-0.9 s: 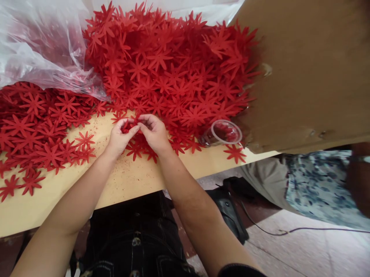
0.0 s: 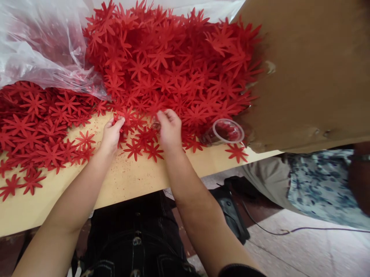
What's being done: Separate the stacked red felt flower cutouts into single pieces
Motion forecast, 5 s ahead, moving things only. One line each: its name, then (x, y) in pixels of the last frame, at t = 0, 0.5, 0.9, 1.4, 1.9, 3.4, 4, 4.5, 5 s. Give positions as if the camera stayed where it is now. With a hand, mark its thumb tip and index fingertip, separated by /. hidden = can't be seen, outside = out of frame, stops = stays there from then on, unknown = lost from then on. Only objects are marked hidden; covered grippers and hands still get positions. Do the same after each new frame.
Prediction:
stack of red felt flowers: (128, 120) (136, 122) (135, 123) (131, 125) (132, 121) (138, 122) stops
left hand: (125, 118)/(122, 120) (136, 122)/(132, 125) (137, 125)/(134, 125) (140, 125)/(137, 123) (133, 121)/(128, 124) (130, 119)/(128, 120) (136, 123)/(132, 123) (136, 123)/(136, 121) (139, 126)/(135, 128)
right hand: (157, 111)/(155, 114) (142, 117)/(142, 122) (140, 117)/(145, 129) (140, 117)/(144, 129) (133, 125)/(137, 130) (143, 114)/(147, 123) (136, 122)/(139, 121) (141, 118)/(144, 128) (139, 117)/(141, 124)

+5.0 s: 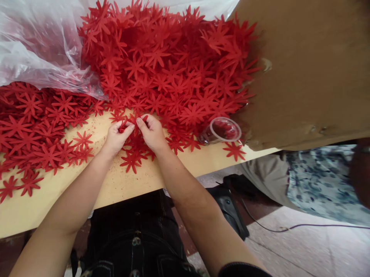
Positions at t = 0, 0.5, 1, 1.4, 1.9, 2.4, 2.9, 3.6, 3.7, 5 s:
left hand: (136, 126)/(132, 128) (136, 128)/(131, 129) (132, 122)/(129, 125) (126, 118)/(124, 120) (120, 117)/(122, 116) (119, 117)/(121, 116) (118, 117)/(120, 115) (111, 115)/(114, 112) (113, 116)/(114, 113) (132, 130)/(132, 130)
right hand: (136, 117)/(138, 124) (127, 127)/(137, 124) (145, 113)/(147, 117) (142, 116)/(142, 109) (149, 169)/(149, 162) (155, 164)/(156, 154) (153, 166)/(156, 152) (129, 135)/(125, 133) (135, 129)/(131, 126) (150, 134)/(143, 130)

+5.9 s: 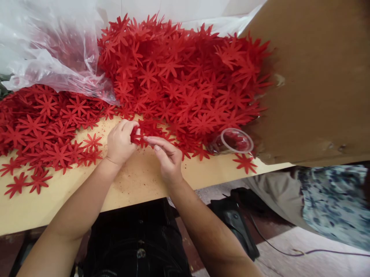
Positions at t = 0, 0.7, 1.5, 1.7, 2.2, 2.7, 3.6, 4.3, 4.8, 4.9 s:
stack of red felt flowers: hidden hidden (139, 136) (135, 137) (132, 129) (135, 127) (135, 126) (132, 134) stops
left hand: (138, 131)/(139, 129) (137, 125)/(136, 129) (133, 121)/(133, 126) (131, 119)/(136, 124) (119, 114)/(135, 119) (129, 119)/(139, 119) (134, 126)/(131, 123) (130, 126)/(131, 122) (134, 125)/(133, 127) (133, 125)/(132, 127)
right hand: (155, 147)/(149, 141) (163, 138)/(160, 133) (150, 144)/(149, 137) (134, 144)/(138, 129) (143, 127)/(154, 110) (138, 129)/(138, 123) (136, 133)/(136, 123) (162, 120)/(151, 114) (154, 124)/(143, 118) (154, 123)/(143, 119)

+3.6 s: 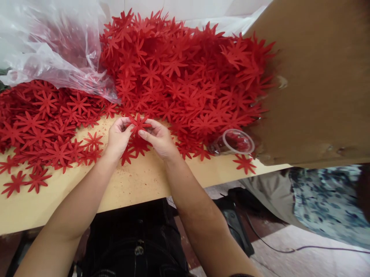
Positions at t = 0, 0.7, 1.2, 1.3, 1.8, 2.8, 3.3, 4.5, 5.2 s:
stack of red felt flowers: (138, 125) (136, 133) (136, 133) (136, 133) (136, 133) (136, 133) (129, 129) (145, 128) (143, 128)
left hand: (136, 124)/(132, 121) (132, 125)/(133, 121) (136, 124)/(135, 125) (136, 124)/(135, 126) (130, 123)/(129, 124) (128, 131)/(128, 124) (123, 131)/(124, 133) (141, 132)/(142, 123) (128, 121)/(129, 120)
right hand: (138, 132)/(139, 122) (165, 119)/(155, 113) (158, 123)/(146, 117) (158, 123)/(146, 117) (147, 135)/(137, 131) (146, 128)/(146, 123) (137, 132)/(139, 133) (145, 126)/(147, 123) (139, 130)/(140, 129)

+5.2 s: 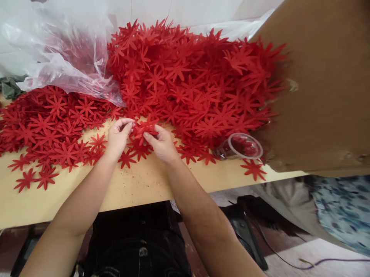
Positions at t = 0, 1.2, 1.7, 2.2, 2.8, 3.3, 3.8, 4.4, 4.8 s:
stack of red felt flowers: (145, 130) (148, 126) (144, 120) (151, 125) (147, 127) (150, 125) (146, 128) (152, 127) (147, 127)
left hand: (132, 124)/(134, 122) (145, 128)/(143, 127) (136, 123)/(134, 131) (149, 129)/(144, 136) (145, 131)/(142, 137) (151, 131)/(148, 126) (150, 131)/(145, 130) (140, 123)/(136, 122) (139, 124)/(136, 130)
right hand: (142, 132)/(144, 131) (142, 131)/(140, 136) (145, 129)/(147, 121) (150, 126)/(155, 128) (145, 131)/(147, 131) (146, 128)/(146, 133) (142, 134)/(142, 138) (153, 123)/(149, 136) (149, 126)/(150, 126)

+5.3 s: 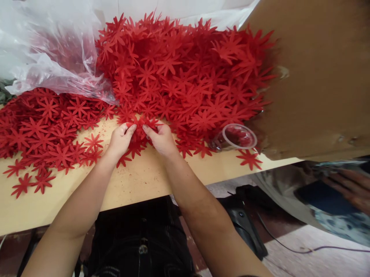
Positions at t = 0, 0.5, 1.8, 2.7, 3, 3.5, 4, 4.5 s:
left hand: (136, 125)/(135, 133) (136, 125)/(132, 116) (143, 129)/(141, 123) (132, 123)/(130, 130) (135, 122)/(130, 135) (131, 124)/(131, 128) (129, 124)/(126, 114) (142, 128)/(140, 117)
right hand: (141, 125)/(141, 124) (146, 122)/(149, 121) (142, 126)/(142, 130) (149, 118)/(152, 132) (146, 120)/(148, 125) (149, 119)/(150, 122) (147, 122)/(147, 122) (144, 122)/(149, 136)

